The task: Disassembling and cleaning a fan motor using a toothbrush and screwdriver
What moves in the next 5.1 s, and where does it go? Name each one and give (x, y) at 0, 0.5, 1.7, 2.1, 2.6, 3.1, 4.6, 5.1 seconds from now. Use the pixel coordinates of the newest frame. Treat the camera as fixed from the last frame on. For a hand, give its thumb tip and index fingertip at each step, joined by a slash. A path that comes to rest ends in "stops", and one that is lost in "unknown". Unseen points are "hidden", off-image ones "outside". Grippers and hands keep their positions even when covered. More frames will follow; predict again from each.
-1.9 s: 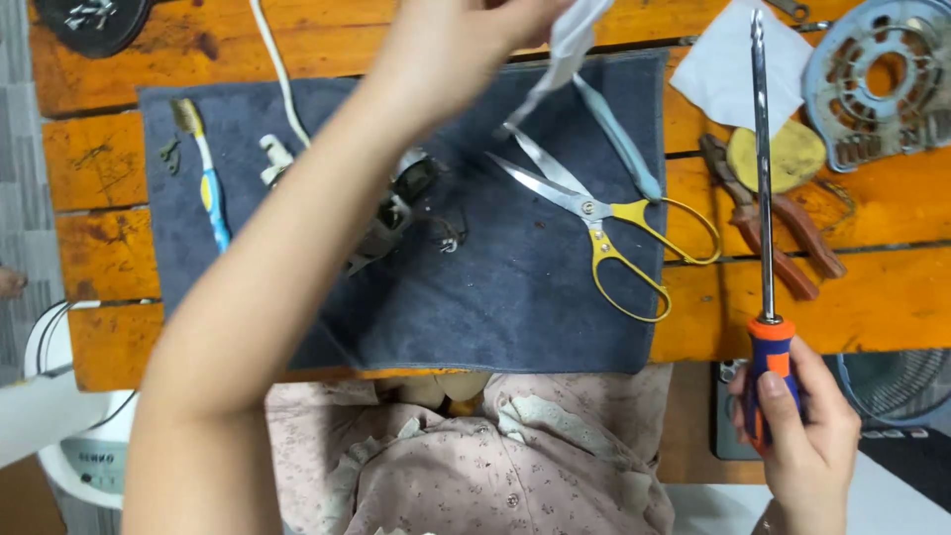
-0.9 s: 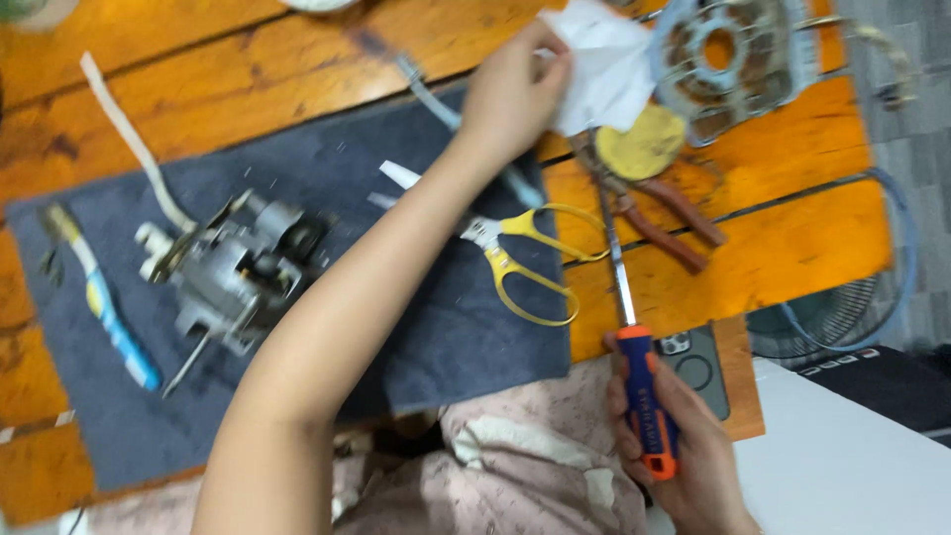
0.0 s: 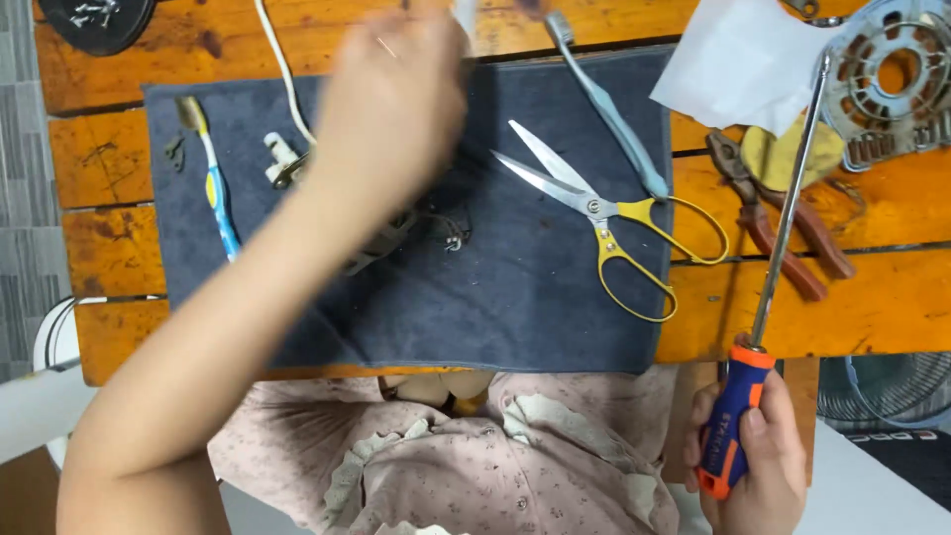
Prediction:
orange and blue screwdriver: (773, 275) (745, 264) (740, 255) (613, 299) (569, 307) (571, 302) (566, 229) (566, 229)
small white tissue: (464, 21) (468, 119) (441, 61) (440, 77) stops
metal fan motor: (379, 238) (379, 238) (379, 238) (379, 238) (379, 238) (374, 203) stops
pale blue-grey toothbrush: (606, 108) (606, 108) (606, 108) (606, 108) (606, 108) (606, 108) (606, 108) (598, 130)
left hand: (455, 62)/(456, 36) (495, 162)/(486, 155) (362, 31)/(384, 40) (387, 47)/(374, 40) (312, 210)/(288, 166) (325, 267)/(317, 249) (349, 266)/(285, 220) (356, 265)/(289, 223)
right hand: (758, 410)/(742, 353) (742, 405)/(725, 344) (708, 406)/(720, 342) (641, 421)/(646, 343) (621, 416)/(622, 340) (630, 417)/(625, 339) (645, 243)/(648, 199) (651, 147)/(644, 127)

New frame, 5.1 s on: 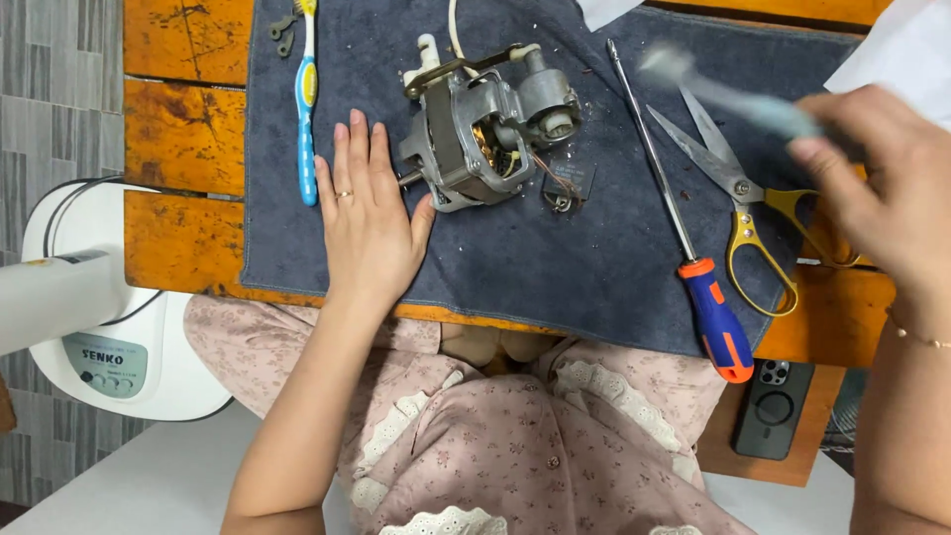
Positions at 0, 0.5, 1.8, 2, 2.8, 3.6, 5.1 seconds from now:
pale blue-grey toothbrush: (750, 107) (690, 131) (734, 179) (744, 248) (814, 162) (828, 154) (828, 154)
yellow-handled scissors: (744, 189) (744, 189) (744, 189) (744, 189) (744, 189) (788, 262) (783, 20)
right hand: (799, 138)/(799, 115) (774, 126)/(739, 107) (773, 241)/(788, 222) (799, 302)/(803, 282) (803, 257)/(823, 207) (848, 329)/(893, 276) (810, 104)/(863, 71)

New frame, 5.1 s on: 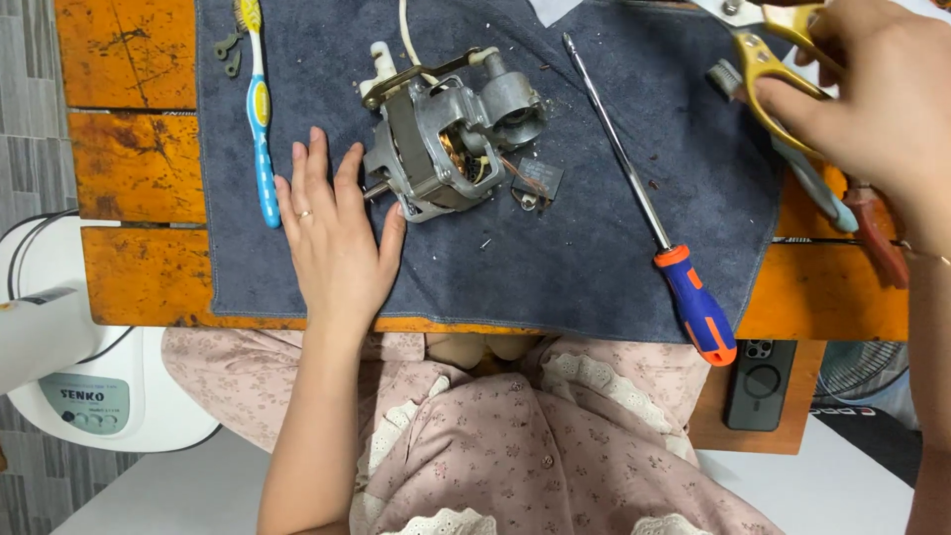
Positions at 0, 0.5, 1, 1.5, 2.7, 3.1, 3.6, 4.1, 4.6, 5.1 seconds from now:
orange and blue screwdriver: (643, 201) (643, 201) (643, 201) (643, 201) (643, 201) (648, 206) (650, 206) (652, 207) (671, 220) (656, 289)
yellow-handled scissors: (734, 9) (724, 193) (721, 164) stops
left hand: (397, 207)/(353, 150) (395, 206)/(350, 149) (395, 209)/(353, 150) (400, 209)/(367, 161) (388, 219)/(320, 158) stops
right hand: (766, 91)/(815, 55) (733, 269)/(751, 262) (746, 235)/(783, 214) (739, 229)/(762, 201) (638, 310)/(636, 257) (673, 294)/(682, 264) (690, 299)/(710, 267) (693, 310)/(717, 286) (714, 339)/(733, 312) (716, 396)/(715, 364)

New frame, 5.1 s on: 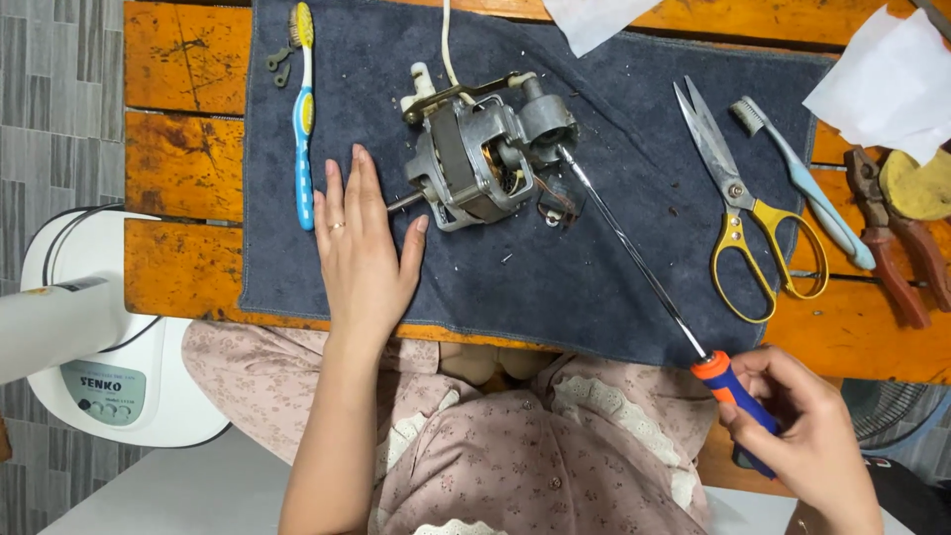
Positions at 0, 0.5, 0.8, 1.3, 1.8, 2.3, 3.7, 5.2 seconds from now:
orange and blue screwdriver: (670, 309) (657, 301) (639, 297) (611, 297) (620, 309) (622, 312) (619, 337) (615, 375)
right hand: (728, 420)/(728, 387) (696, 396)/(694, 355) (678, 400)/(664, 356) (639, 388)/(610, 353) (652, 397)/(619, 366) (655, 399)/(623, 367) (659, 428)/(639, 386) (660, 465)/(629, 425)

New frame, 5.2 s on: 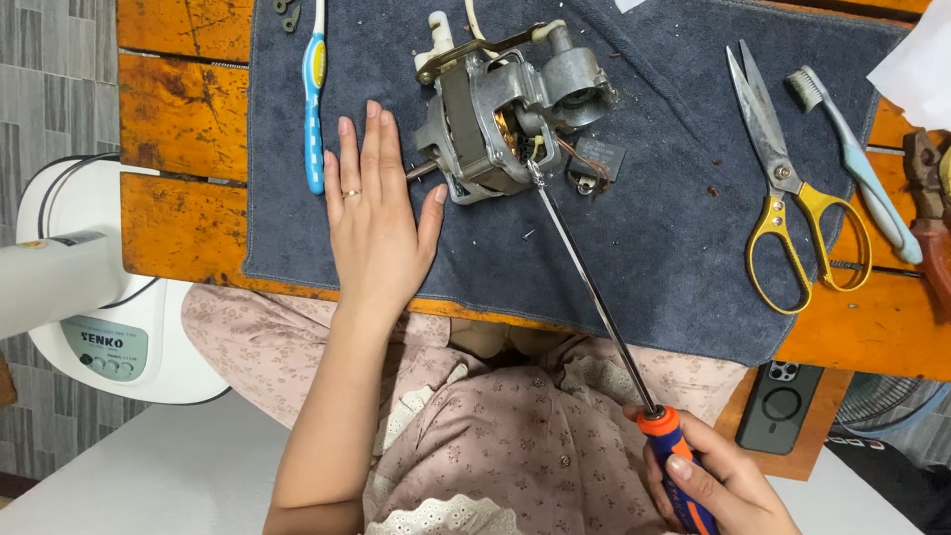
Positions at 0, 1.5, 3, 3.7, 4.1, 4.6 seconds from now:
orange and blue screwdriver: (630, 364) (681, 285) (719, 273) (722, 286) (722, 286) (752, 274)
metal fan motor: (495, 125) (506, 107) (510, 118) stops
left hand: (441, 187)/(383, 119) (409, 130)/(361, 49) (494, 181)/(457, 67) (479, 174)/(471, 60) (464, 163)/(469, 58) (460, 162)/(471, 49)
right hand: (670, 458)/(639, 415) (718, 399)/(734, 330) (815, 343)/(812, 285) (815, 356)/(760, 352) (807, 361)/(795, 342) (836, 350)/(850, 298)

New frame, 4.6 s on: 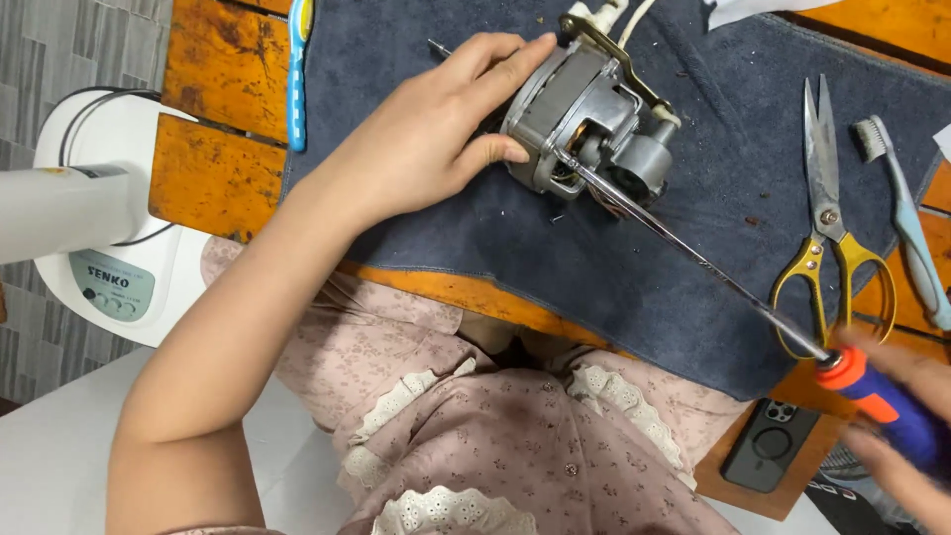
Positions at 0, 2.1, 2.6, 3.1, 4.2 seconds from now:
orange and blue screwdriver: (767, 314) hidden hidden (753, 369) (791, 318)
metal fan motor: (575, 119) (579, 116) (574, 127) (579, 127) (590, 106)
left hand: (510, 155)/(549, 40) (511, 180)/(575, 16) (508, 181)/(573, 29) (508, 173)/(580, 27) (511, 190)/(604, 6)

